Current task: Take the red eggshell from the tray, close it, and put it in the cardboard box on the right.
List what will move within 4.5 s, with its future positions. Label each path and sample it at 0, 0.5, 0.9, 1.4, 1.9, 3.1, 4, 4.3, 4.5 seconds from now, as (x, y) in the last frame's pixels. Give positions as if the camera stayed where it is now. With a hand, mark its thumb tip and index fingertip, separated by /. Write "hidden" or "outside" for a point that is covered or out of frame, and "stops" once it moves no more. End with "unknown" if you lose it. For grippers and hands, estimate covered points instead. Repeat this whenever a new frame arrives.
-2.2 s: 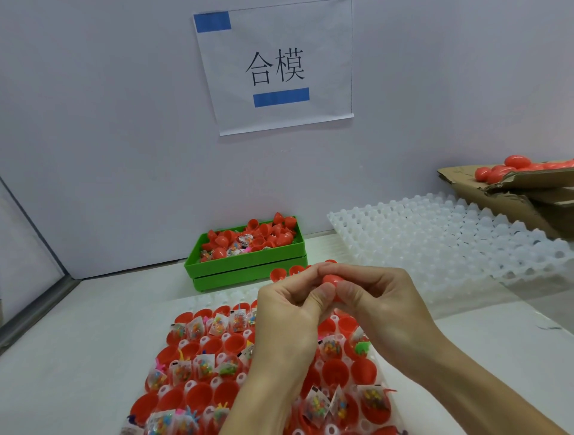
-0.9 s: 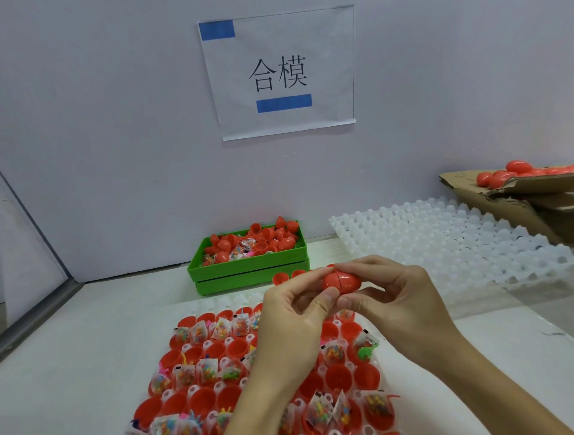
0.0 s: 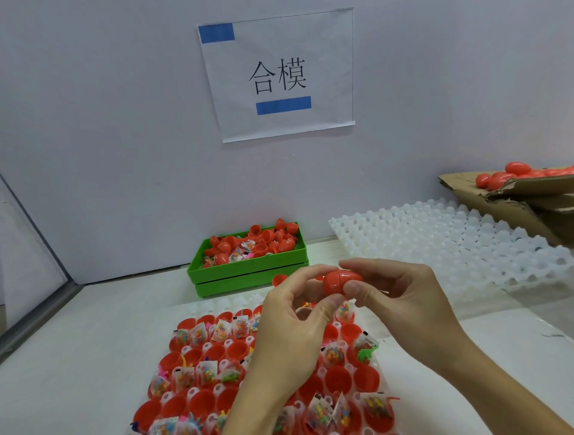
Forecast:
red plastic eggshell: (342, 283) (339, 284) (338, 289) (336, 296) (334, 298) (334, 298) (335, 300) (334, 292) (335, 293)
left hand: (344, 294)/(344, 269) (345, 290)/(349, 274) (343, 295)/(358, 285) (331, 302)/(346, 299) (332, 301)/(337, 308) (329, 300)/(346, 287) (330, 303)/(347, 290) (332, 297)/(342, 277) (326, 297)/(337, 272)
right hand: (351, 290)/(340, 265) (353, 283)/(337, 268) (349, 285)/(334, 271) (343, 291)/(331, 282) (342, 290)/(330, 285) (340, 297)/(329, 285) (341, 299)/(325, 289) (342, 293)/(330, 276) (343, 296)/(331, 276)

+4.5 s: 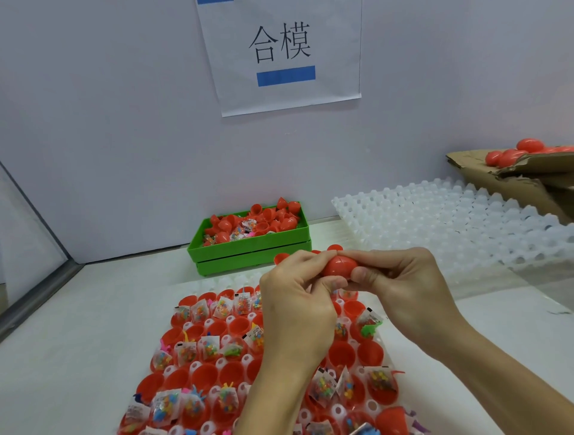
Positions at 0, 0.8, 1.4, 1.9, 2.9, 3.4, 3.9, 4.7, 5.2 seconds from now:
red plastic eggshell: (340, 268) (344, 274) (349, 270) (370, 259) (343, 272) (349, 267) (349, 273) (338, 272) (327, 258)
left hand: (330, 273)/(343, 247) (356, 286)/(356, 254) (350, 271)/(358, 249) (344, 247)/(364, 239) (337, 261)/(361, 278) (378, 281)/(358, 238) (353, 281)/(368, 252) (354, 276)/(358, 254) (350, 265)/(343, 246)
right hand: (348, 272)/(336, 251) (334, 277)/(323, 259) (352, 269)/(320, 247) (384, 258)/(336, 244) (328, 297)/(327, 241) (347, 266)/(327, 256) (348, 275)/(327, 264) (343, 254)/(315, 253) (346, 265)/(329, 265)

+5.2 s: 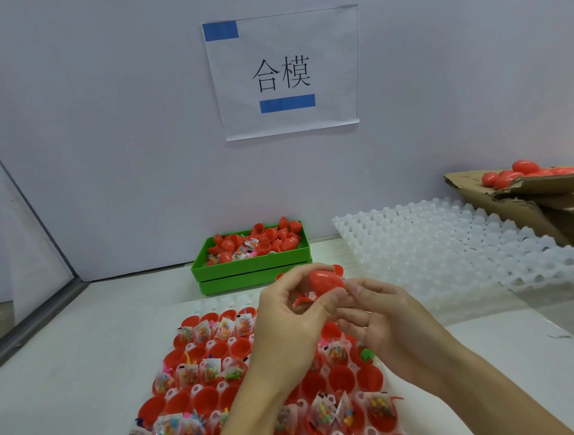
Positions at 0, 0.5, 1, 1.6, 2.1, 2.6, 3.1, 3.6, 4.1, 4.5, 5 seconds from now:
red plastic eggshell: (326, 283) (300, 269) (337, 293) (341, 292) (300, 270) (330, 291) (326, 287) (368, 245) (544, 114) hidden hidden
left hand: (348, 290)/(340, 271) (293, 267)/(300, 248) (329, 288)/(338, 269) (348, 303)/(351, 274) (292, 259)/(320, 265) (349, 299)/(336, 272) (316, 276)/(322, 277) (360, 264)/(357, 251) (368, 268)/(373, 260) (358, 277)/(371, 274) (272, 249)/(276, 254)
right hand: (344, 289)/(328, 289) (358, 277)/(344, 277) (331, 312)/(321, 270) (341, 287)/(321, 283) (372, 257)/(339, 275) (341, 292)/(334, 278) (337, 291)/(332, 277) (363, 252)/(365, 236) (512, 122)/(494, 130) (386, 252)/(372, 241) (381, 270)/(364, 265)

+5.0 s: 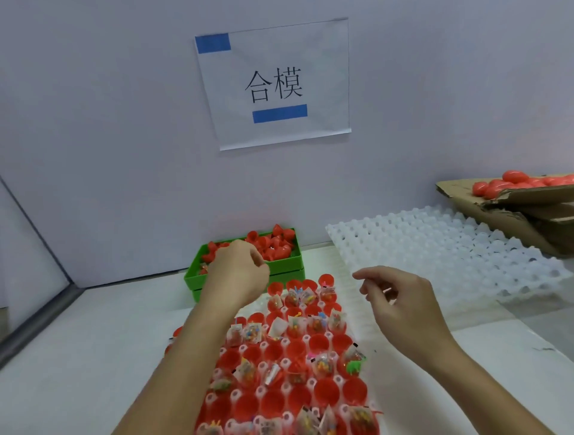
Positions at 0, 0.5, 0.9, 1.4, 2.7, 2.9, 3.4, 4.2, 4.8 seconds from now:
red plastic eggshell: (275, 295) (275, 296) (267, 281) (330, 290) (326, 305) (325, 308) (322, 308) (323, 304) (319, 304)
left hand: (262, 260)/(266, 265) (271, 283)/(269, 293) (258, 270)/(260, 275) (324, 270)/(320, 277) (339, 325)/(330, 300) (336, 327)/(325, 302) (331, 322)/(328, 303) (305, 308)/(315, 279) (321, 315)/(315, 290)
right hand: (368, 283)/(351, 278) (364, 287)/(346, 283) (363, 288)/(346, 283) (345, 278)/(327, 281) (335, 315)/(324, 290) (335, 319)/(322, 295) (330, 321)/(315, 289) (331, 314)/(312, 289) (324, 313)/(315, 288)

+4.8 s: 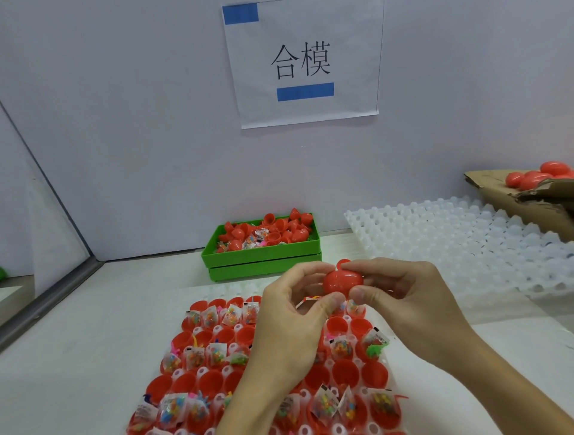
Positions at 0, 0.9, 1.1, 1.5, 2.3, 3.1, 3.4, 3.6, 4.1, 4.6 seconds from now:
red plastic eggshell: (343, 283) (343, 284) (343, 284) (339, 286) (337, 289) (341, 286) (340, 287) (337, 285) (339, 291) (341, 296)
left hand: (345, 295)/(340, 269) (347, 297)/(340, 263) (349, 297)/(345, 266) (339, 296)/(341, 269) (346, 301)/(350, 276) (331, 298)/(340, 261) (328, 295)/(340, 263) (334, 292)/(348, 270) (325, 300)/(335, 273) (350, 305)/(349, 284)
right hand: (348, 293)/(340, 267) (345, 284)/(339, 267) (348, 287)/(339, 271) (341, 286)/(335, 272) (342, 291)/(321, 274) (350, 285)/(340, 267) (347, 285)/(338, 269) (348, 285)/(336, 270) (343, 287)/(332, 278) (333, 292)/(318, 285)

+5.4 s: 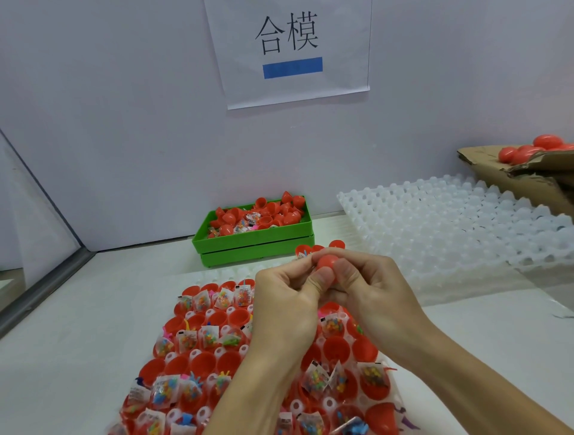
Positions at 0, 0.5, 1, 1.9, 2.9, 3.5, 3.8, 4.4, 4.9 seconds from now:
left hand: (328, 267)/(339, 253) (318, 256)/(335, 241) (328, 263)/(324, 235) (328, 279)/(335, 268) (349, 290)/(337, 238) (340, 285)/(344, 254) (338, 279)/(332, 235) (326, 257)/(332, 246) (333, 277)/(329, 233)
right hand: (330, 258)/(307, 260) (335, 257)/(310, 241) (332, 266)/(324, 243) (337, 281)/(329, 276) (337, 273)/(323, 251) (331, 271)/(322, 260) (333, 268)/(319, 243) (327, 272)/(330, 242) (323, 263)/(318, 251)

